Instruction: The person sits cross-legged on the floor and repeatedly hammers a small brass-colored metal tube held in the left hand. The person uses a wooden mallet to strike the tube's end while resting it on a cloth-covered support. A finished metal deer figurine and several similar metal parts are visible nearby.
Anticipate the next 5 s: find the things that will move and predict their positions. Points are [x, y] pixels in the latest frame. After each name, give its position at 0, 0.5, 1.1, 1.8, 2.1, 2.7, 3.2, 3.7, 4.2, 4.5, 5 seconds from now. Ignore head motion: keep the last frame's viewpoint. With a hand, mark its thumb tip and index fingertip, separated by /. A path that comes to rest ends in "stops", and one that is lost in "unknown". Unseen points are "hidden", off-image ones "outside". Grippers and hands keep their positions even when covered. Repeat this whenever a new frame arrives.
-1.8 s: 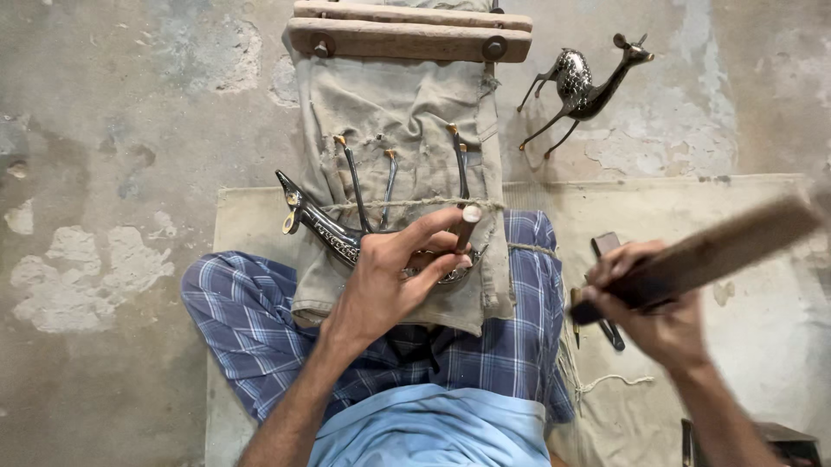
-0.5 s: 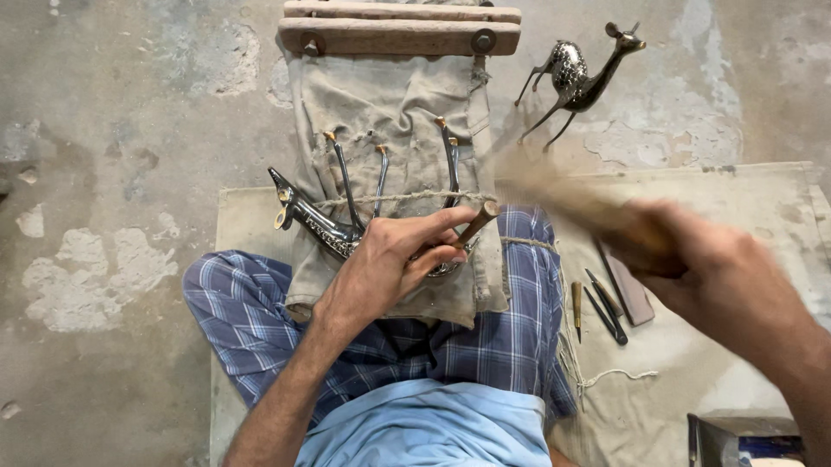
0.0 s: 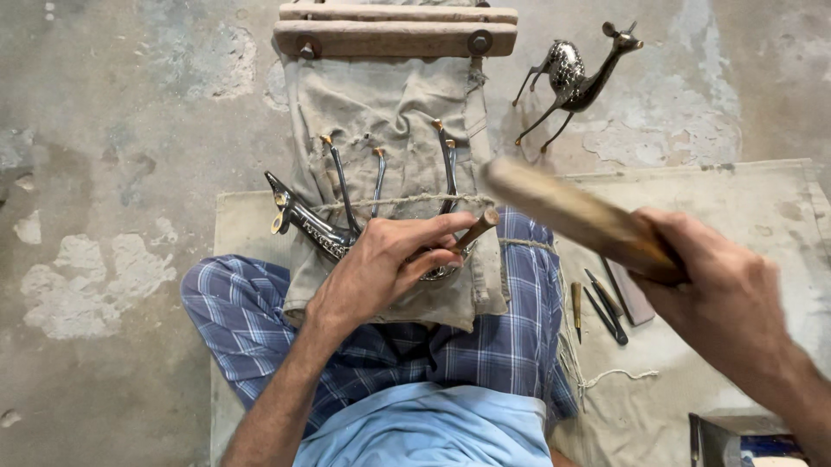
wooden mallet stick: [587, 221] [583, 207] [626, 221] [634, 205] [601, 223] [625, 230] [646, 226] [614, 254] [598, 262] [643, 259] [659, 255]
small brass-colored punch: [475, 231] [475, 219] [483, 221] [485, 225] [497, 218] [515, 231] stops
left hand: [456, 262]/[476, 209] [461, 253]/[473, 203] [467, 252]/[480, 206] [467, 259]/[485, 207] [480, 251]/[498, 204] [494, 259]/[511, 221] [499, 259]/[515, 225] [490, 261]/[517, 224] stops
right hand: [629, 269]/[646, 220] [623, 272]/[630, 206] [642, 255]/[636, 194] [632, 265]/[639, 206] [614, 280]/[626, 219] [613, 287]/[637, 238] [615, 292]/[634, 241] [613, 303]/[627, 257] [607, 311]/[619, 265] [607, 309]/[619, 269] [606, 305]/[628, 265]

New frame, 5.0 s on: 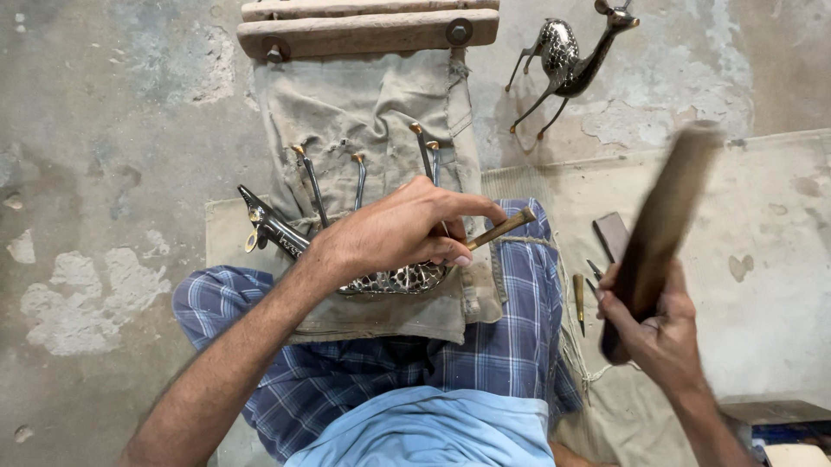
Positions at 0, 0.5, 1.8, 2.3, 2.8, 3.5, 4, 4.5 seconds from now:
wooden mallet stick: [658, 240] [587, 259] [615, 211] [634, 214] [624, 229] [643, 230] [575, 199] [559, 115]
small brass-colored punch: [499, 231] [496, 232] [483, 218] [485, 220] [487, 221] [486, 221] [417, 202] [406, 195]
left hand: [470, 261]/[501, 218] [467, 262]/[499, 218] [461, 253]/[484, 209] [459, 254]/[486, 209] [461, 255]/[489, 209] [456, 257]/[485, 211] [432, 237]/[414, 189] [429, 230]/[399, 185]
right hand: [603, 294]/[625, 252] [598, 302]/[612, 257] [583, 273]/[597, 257] [579, 274]/[592, 264] [582, 276]/[597, 266] [584, 282]/[597, 267] [601, 263]/[613, 207] [584, 162]/[566, 84]

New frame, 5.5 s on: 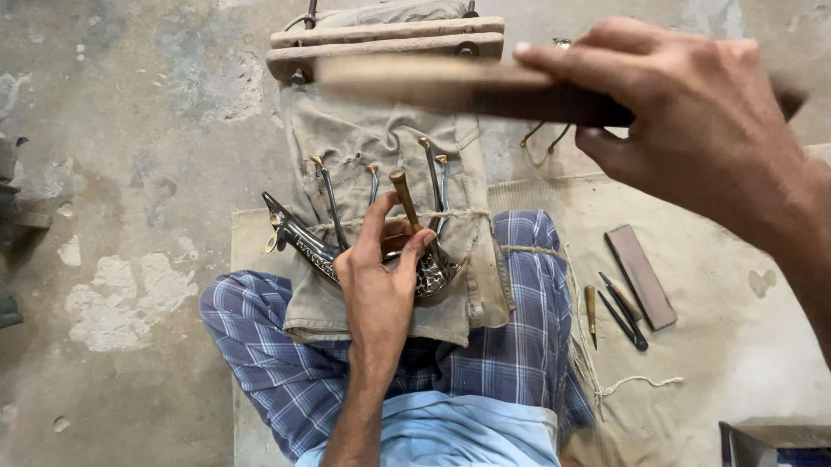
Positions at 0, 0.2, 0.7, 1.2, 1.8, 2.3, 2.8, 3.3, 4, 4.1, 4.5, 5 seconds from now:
wooden mallet stick: [552, 96] [588, 105] [589, 114] [589, 121] [575, 107] [554, 90] [532, 73] [545, 87] [544, 77] [576, 126] [584, 123] [609, 147]
small brass-colored punch: [405, 202] [403, 203] [402, 205] [405, 206] [407, 205] [412, 205] [412, 204] [412, 205] [416, 204] [417, 204] [419, 205] [424, 207]
left hand: [427, 235]/[402, 196] [428, 233]/[399, 196] [427, 233]/[400, 197] [430, 236]/[401, 200] [428, 235]/[401, 198] [429, 236]/[406, 197] [431, 238]/[408, 197] [431, 238]/[408, 196] [431, 240]/[408, 193] [430, 241]/[411, 194] [431, 243]/[410, 193] [432, 244]/[419, 195]
right hand: [589, 127]/[536, 68] [594, 126]/[537, 81] [600, 135]/[539, 96] [602, 133]/[537, 97] [603, 131]/[543, 77] [608, 136]/[550, 77] [601, 130]/[546, 68] [608, 128]/[551, 70] [610, 126]/[548, 69] [618, 137]/[560, 93] [624, 131]/[563, 74] [634, 172]/[580, 124]

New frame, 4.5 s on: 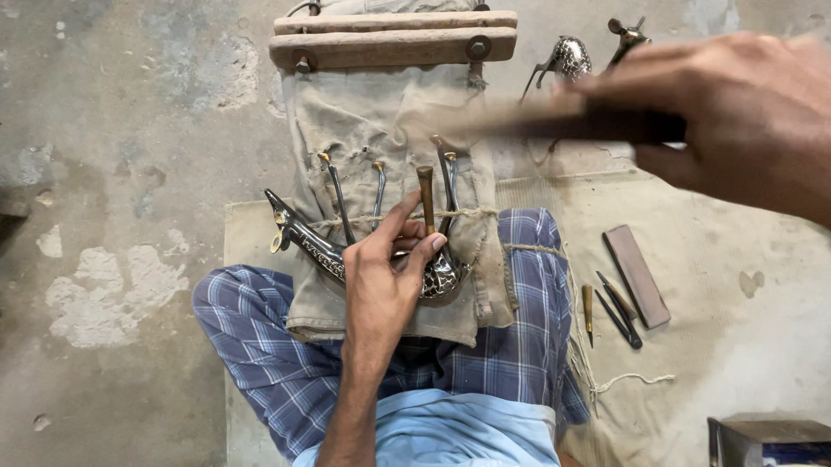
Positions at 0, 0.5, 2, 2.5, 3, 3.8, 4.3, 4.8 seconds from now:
wooden mallet stick: [597, 122] [620, 146] [617, 224] [637, 195] [611, 200] [652, 190] [629, 189] [642, 196]
small brass-colored punch: [427, 202] [433, 204] [512, 206] [524, 179] [516, 182] [521, 181] [526, 184] [528, 189]
dark patterned metal deer figurine: [362, 262] [362, 262] [444, 257] [486, 253] stops
left hand: [440, 241]/[419, 190] [441, 242]/[428, 192] [502, 231]/[516, 188] [510, 209]/[527, 165] [501, 211]/[518, 169] [500, 206]/[522, 171] [504, 203]/[529, 171] [505, 207]/[532, 174]
right hand: [638, 131]/[578, 72] [644, 173]/[591, 123] [581, 277]/[595, 273] [607, 262]/[636, 223] [611, 256]/[646, 203] [626, 247]/[685, 206] [617, 241]/[651, 205] [634, 246]/[680, 213]

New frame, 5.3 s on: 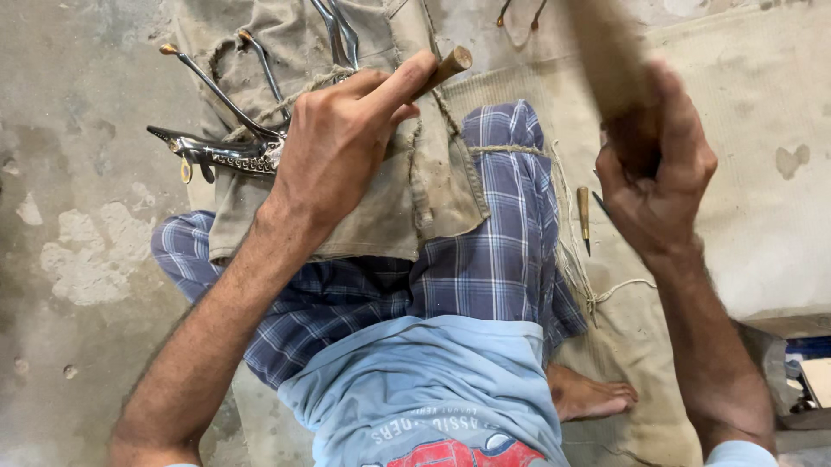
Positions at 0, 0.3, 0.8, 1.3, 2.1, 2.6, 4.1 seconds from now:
wooden mallet stick: [615, 67] [635, 69] [622, 76] [581, 89] [575, 96] [568, 102] [536, 125]
small brass-colored punch: [439, 75] [442, 76] [444, 78] [446, 83] [433, 92] [434, 98] [414, 107]
left hand: [420, 105]/[434, 51] [416, 111]/[432, 55] [413, 111]/[435, 57] [408, 113]/[438, 66] [402, 117]/[426, 73] [384, 120]/[425, 79] [370, 126]/[415, 95]
right hand: [619, 142]/[660, 86] [614, 143]/[651, 90] [629, 152]/[668, 101] [614, 154]/[643, 95] [600, 153]/[645, 99] [605, 158]/[642, 101] [606, 149]/[615, 112]

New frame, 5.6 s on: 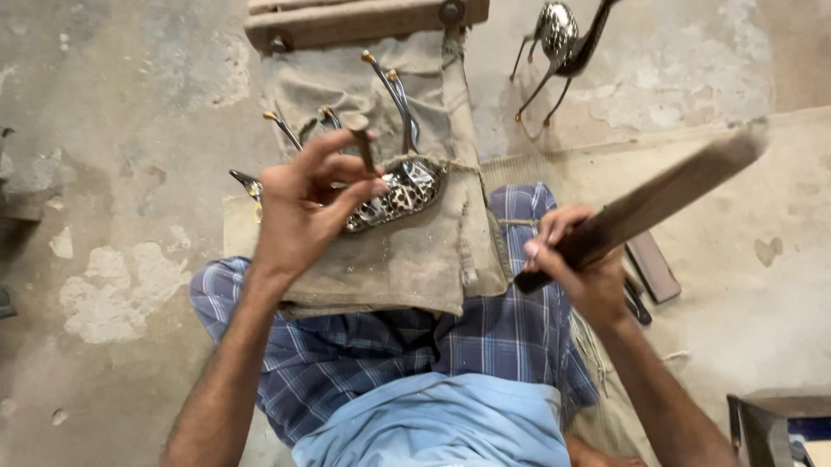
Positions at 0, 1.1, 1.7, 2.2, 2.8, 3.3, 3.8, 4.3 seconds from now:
wooden mallet stick: [643, 208] [582, 198] [579, 210] [542, 217] [587, 234] [556, 224] [546, 213] [571, 234]
small brass-colored punch: [365, 149] [457, 182] [451, 184] [443, 186] [454, 195] stops
left hand: [374, 183]/[363, 136] [438, 204]/[454, 169] [433, 202]/[446, 172] [422, 204]/[446, 176] [422, 207]/[448, 182] [421, 207]/[450, 182] [425, 206]/[453, 176] [432, 212]/[460, 180]
right hand: [530, 251]/[551, 239] [558, 240]/[601, 208] [590, 240]/[628, 198] [589, 240]/[597, 203] [588, 242]/[608, 205] [584, 250]/[598, 209] [581, 250]/[602, 205] [579, 263]/[612, 218]

